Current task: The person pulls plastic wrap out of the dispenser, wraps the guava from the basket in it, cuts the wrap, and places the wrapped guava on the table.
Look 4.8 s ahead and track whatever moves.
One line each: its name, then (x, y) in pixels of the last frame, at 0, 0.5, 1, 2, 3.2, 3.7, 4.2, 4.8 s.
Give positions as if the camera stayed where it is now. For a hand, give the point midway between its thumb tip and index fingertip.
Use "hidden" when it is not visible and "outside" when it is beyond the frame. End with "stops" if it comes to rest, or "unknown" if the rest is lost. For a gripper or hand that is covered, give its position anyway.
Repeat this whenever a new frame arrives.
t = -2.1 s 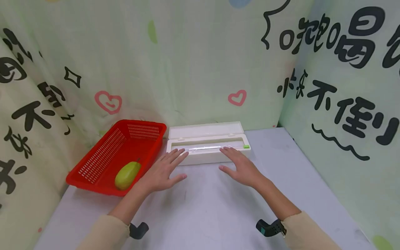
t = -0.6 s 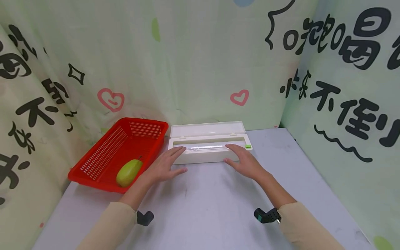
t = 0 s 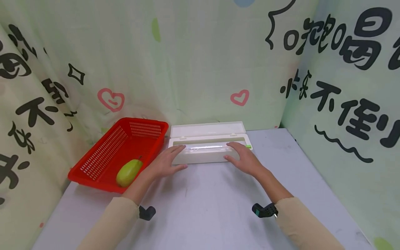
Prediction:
left hand: (192, 155) (192, 153) (192, 151) (189, 145) (189, 145) (188, 144) stops

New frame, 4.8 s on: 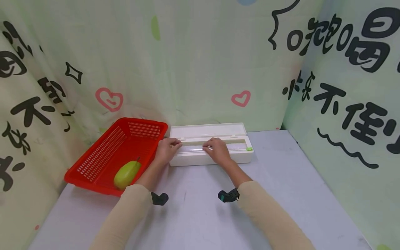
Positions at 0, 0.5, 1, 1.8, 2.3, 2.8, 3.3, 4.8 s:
clear plastic wrap: (199, 149) (198, 149) (200, 148) (204, 148) (204, 147) (205, 147) stops
right hand: (208, 147) (209, 146) (211, 147) (227, 147) (227, 144) (235, 145) (242, 143) (245, 142)

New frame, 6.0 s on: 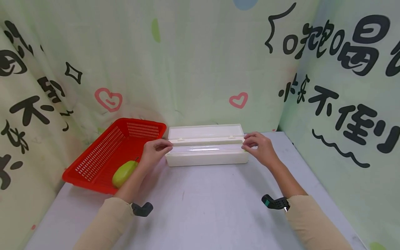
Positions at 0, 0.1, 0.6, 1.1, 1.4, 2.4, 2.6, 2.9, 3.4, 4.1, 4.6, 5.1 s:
right hand: (247, 145) (247, 145) (250, 143) (249, 143) (249, 146) (251, 142) (252, 142) (251, 140) (253, 140) (253, 141) (254, 142) (257, 142)

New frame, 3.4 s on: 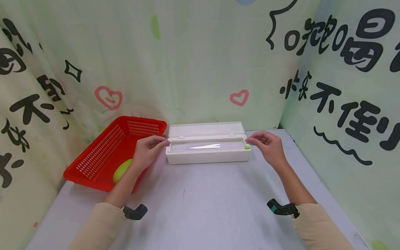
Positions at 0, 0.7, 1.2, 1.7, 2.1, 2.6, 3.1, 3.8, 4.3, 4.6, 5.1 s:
left hand: (174, 141) (173, 140) (172, 140) (173, 139) (173, 139) (170, 138) (168, 138) (168, 138) (166, 138) (167, 139) (166, 142)
right hand: (253, 138) (254, 139) (255, 140) (258, 140) (259, 140) (260, 139) (260, 139) (264, 140) (266, 141) (270, 142) (274, 145)

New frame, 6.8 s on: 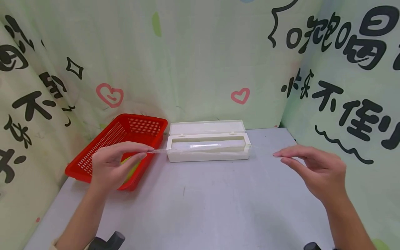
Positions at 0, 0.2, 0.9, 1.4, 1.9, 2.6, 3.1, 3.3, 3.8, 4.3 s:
clear plastic wrap: (211, 149) (211, 151) (211, 152) (211, 152) (211, 155) (210, 158) (211, 164) (211, 165) (212, 167) (213, 172)
left hand: (153, 152) (151, 154) (150, 156) (153, 154) (157, 151) (163, 154) (168, 158) (169, 158) (171, 163) (173, 170)
right hand: (287, 160) (289, 161) (292, 161) (289, 156) (281, 153) (273, 153) (269, 157) (267, 158) (266, 164) (266, 171)

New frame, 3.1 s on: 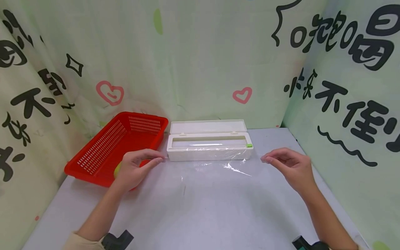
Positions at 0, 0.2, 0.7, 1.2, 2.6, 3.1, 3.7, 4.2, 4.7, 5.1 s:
clear plastic wrap: (212, 164) (212, 165) (213, 168) (214, 173) (216, 184) (218, 193) stops
left hand: (169, 158) (170, 158) (172, 163) (174, 170) (176, 186) (176, 179) (176, 168) (179, 165) (184, 167) (186, 168)
right hand: (271, 158) (270, 159) (268, 165) (268, 171) (268, 187) (267, 187) (264, 172) (259, 167) (256, 164) (252, 163)

